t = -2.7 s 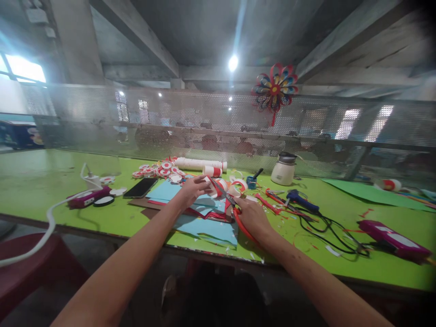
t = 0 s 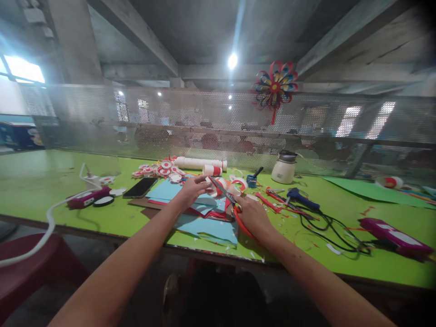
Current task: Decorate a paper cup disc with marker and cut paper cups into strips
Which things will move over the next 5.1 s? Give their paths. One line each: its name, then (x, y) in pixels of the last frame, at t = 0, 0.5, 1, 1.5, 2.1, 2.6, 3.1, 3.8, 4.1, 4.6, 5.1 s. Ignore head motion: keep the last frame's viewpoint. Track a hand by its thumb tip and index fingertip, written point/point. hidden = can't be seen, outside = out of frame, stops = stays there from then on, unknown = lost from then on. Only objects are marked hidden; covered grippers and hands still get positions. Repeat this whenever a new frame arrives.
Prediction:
left hand: (214, 184)/(213, 178) (213, 183)/(212, 176) (208, 178)/(209, 170) (211, 180)/(210, 172) stops

